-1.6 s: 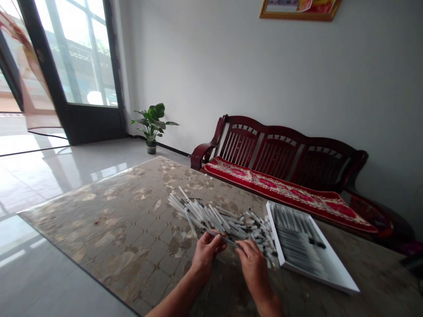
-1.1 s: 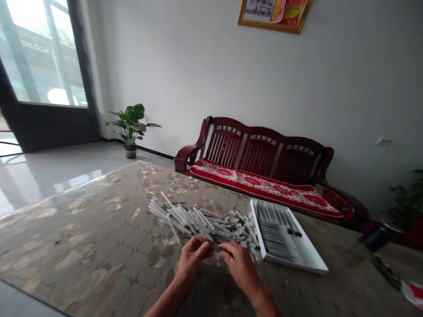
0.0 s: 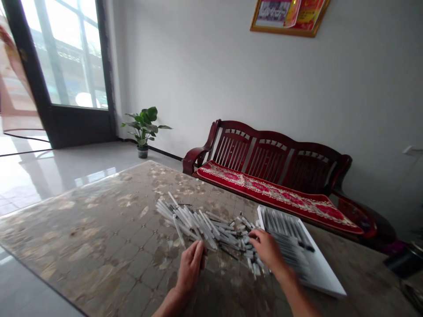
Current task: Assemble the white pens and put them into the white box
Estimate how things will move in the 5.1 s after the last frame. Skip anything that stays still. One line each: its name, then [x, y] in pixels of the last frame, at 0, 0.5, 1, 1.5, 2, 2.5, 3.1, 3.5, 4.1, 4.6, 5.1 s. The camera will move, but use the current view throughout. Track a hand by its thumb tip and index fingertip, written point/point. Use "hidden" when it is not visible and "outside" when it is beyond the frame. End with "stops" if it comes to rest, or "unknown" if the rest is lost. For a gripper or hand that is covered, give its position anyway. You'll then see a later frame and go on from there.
white pen barrel: hidden hidden [221, 243] [221, 239] [211, 239] [211, 237] [211, 239] [214, 239] [209, 236] [220, 229] [219, 228]
small pen tip: hidden hidden hidden hidden hidden hidden hidden hidden [226, 240] [229, 231] [229, 230]
left hand: [204, 244]/[205, 259] [215, 259]/[218, 263] [220, 245]/[220, 250] [215, 238]/[212, 237] [206, 231]/[203, 236] [204, 230]/[202, 234] [209, 231]/[205, 235] [218, 239]/[216, 239] [208, 229]/[206, 229] [220, 223]/[217, 225] [219, 222]/[216, 224]
right hand: [253, 239]/[249, 238] [231, 243]/[230, 241] [227, 242]/[225, 243] [234, 252]/[233, 249] [242, 260]/[238, 258] [248, 260]/[239, 254] [245, 256]/[235, 250] [228, 232]/[224, 221] [224, 241]/[224, 241] [230, 229]/[230, 229] [230, 228]/[230, 228]

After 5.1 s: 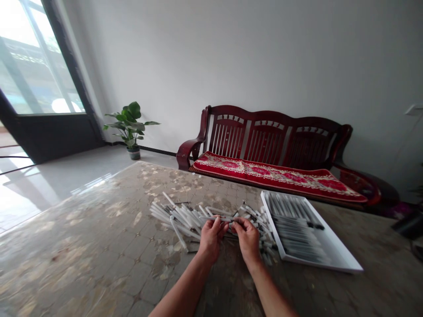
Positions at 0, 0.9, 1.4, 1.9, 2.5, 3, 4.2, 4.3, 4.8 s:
white pen barrel: [222, 223] [225, 224] [225, 223] [225, 223] [220, 221] [220, 218] [225, 220] [230, 222] [287, 210]
translucent pen cap: hidden hidden hidden hidden hidden [257, 237] [241, 225] [242, 226] hidden
left hand: [221, 216]/[218, 219] [226, 219]/[224, 220] [226, 219]/[224, 220] [227, 219]/[225, 220] [225, 224]/[225, 217] [220, 217]/[220, 216] [223, 218]/[222, 219] [224, 219]/[223, 220] [218, 215]/[217, 213]
right hand: [234, 221]/[233, 220] [239, 220]/[234, 226] [238, 221]/[236, 229] [238, 220]/[235, 230] [241, 215]/[240, 234] [263, 241]/[256, 238] [243, 228]/[237, 226] [243, 231]/[237, 230] [286, 211]/[281, 209]

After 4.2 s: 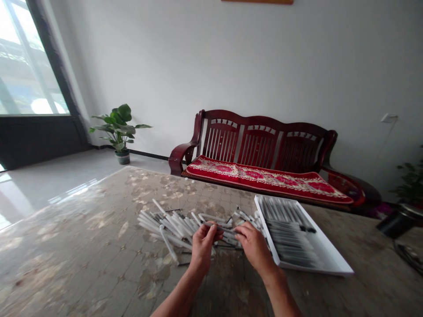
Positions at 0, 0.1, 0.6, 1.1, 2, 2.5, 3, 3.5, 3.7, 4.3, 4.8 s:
white pen barrel: [219, 227] [224, 228] [281, 214] hidden hidden hidden hidden hidden hidden hidden hidden
white pen barrel: hidden hidden hidden hidden hidden hidden [207, 225] [216, 232] [216, 232] [207, 229] [208, 228]
black pen refill: hidden hidden hidden hidden hidden hidden hidden hidden [232, 223] [235, 233] [224, 227]
left hand: [217, 225]/[216, 226] [217, 226]/[217, 227] [211, 223]/[210, 220] [206, 223]/[208, 221] [202, 244]/[191, 220] [202, 240]/[192, 218] [203, 231]/[210, 224] [207, 222]/[211, 226] [210, 224]/[213, 227] [212, 222]/[211, 227] [209, 223]/[208, 226]
right hand: [237, 235]/[231, 233] [237, 237]/[231, 237] [280, 215]/[275, 213] unknown

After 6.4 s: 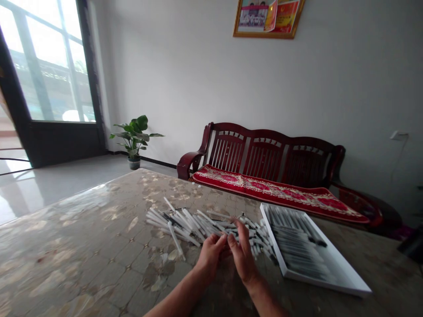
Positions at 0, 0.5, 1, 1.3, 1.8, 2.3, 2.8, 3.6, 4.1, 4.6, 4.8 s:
white pen barrel: [221, 237] [215, 230] [218, 230] [214, 228] [214, 228] [214, 228] [216, 230] [222, 232] stops
small pen tip: hidden hidden hidden hidden hidden [239, 226] [237, 233] [233, 234] [231, 235] hidden hidden
left hand: [227, 231]/[225, 237] [216, 225]/[215, 228] [218, 226]/[215, 227] [213, 224]/[211, 223] [216, 223]/[213, 225] [215, 223]/[213, 226] [216, 226]/[216, 227] [222, 227]/[219, 229] [223, 227]/[219, 231] [225, 231]/[222, 232] [230, 235]/[226, 233]
right hand: [233, 234]/[233, 220] [257, 235]/[252, 234] [249, 234]/[246, 233] [249, 235]/[245, 232] [241, 232]/[238, 233] [241, 230]/[238, 229] [237, 234]/[234, 233] [234, 235]/[233, 232] [233, 234]/[231, 235] [235, 231]/[234, 243] [240, 227]/[239, 245]

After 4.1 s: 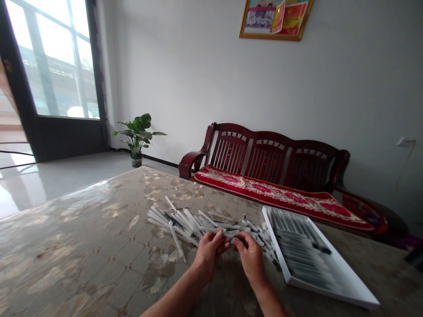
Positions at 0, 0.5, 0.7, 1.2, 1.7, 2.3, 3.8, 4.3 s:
white pen barrel: [223, 235] [224, 235] [225, 235] [234, 265] [218, 233] [219, 232] [223, 235] [225, 231]
translucent pen cap: hidden hidden hidden hidden [257, 245] [246, 236] [233, 237] [236, 233]
left hand: [225, 229]/[221, 233] [227, 234]/[223, 234] [232, 238]/[228, 235] [240, 250]/[240, 267] [221, 225]/[220, 230] [220, 226]/[217, 230] [224, 230]/[220, 231] [225, 231]/[223, 232]
right hand: [234, 237]/[233, 238] [237, 234]/[235, 246] [242, 230]/[240, 248] [248, 230]/[248, 247] [258, 249]/[257, 250] [249, 243]/[245, 240] [233, 236]/[229, 235] [232, 237]/[228, 237]

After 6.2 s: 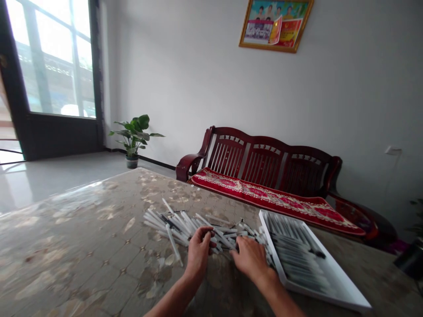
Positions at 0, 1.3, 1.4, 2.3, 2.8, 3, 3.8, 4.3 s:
white pen barrel: [210, 234] [209, 237] [209, 236] [212, 236] [217, 238] [214, 235] [214, 238] [218, 240]
small pen tip: hidden hidden hidden hidden hidden hidden [247, 242] [232, 243]
left hand: [213, 231]/[212, 230] [213, 227]/[210, 233] [211, 226]/[209, 232] [214, 226]/[211, 233] [219, 232]/[215, 239] [214, 231]/[212, 235] [215, 231]/[212, 235] [218, 233]/[215, 237]
right hand: [232, 239]/[233, 232] [246, 254]/[237, 250] [247, 254]/[239, 251] [244, 247]/[237, 247] [230, 230]/[227, 216] [248, 237]/[242, 234] [249, 246]/[245, 246] [233, 244]/[232, 243]

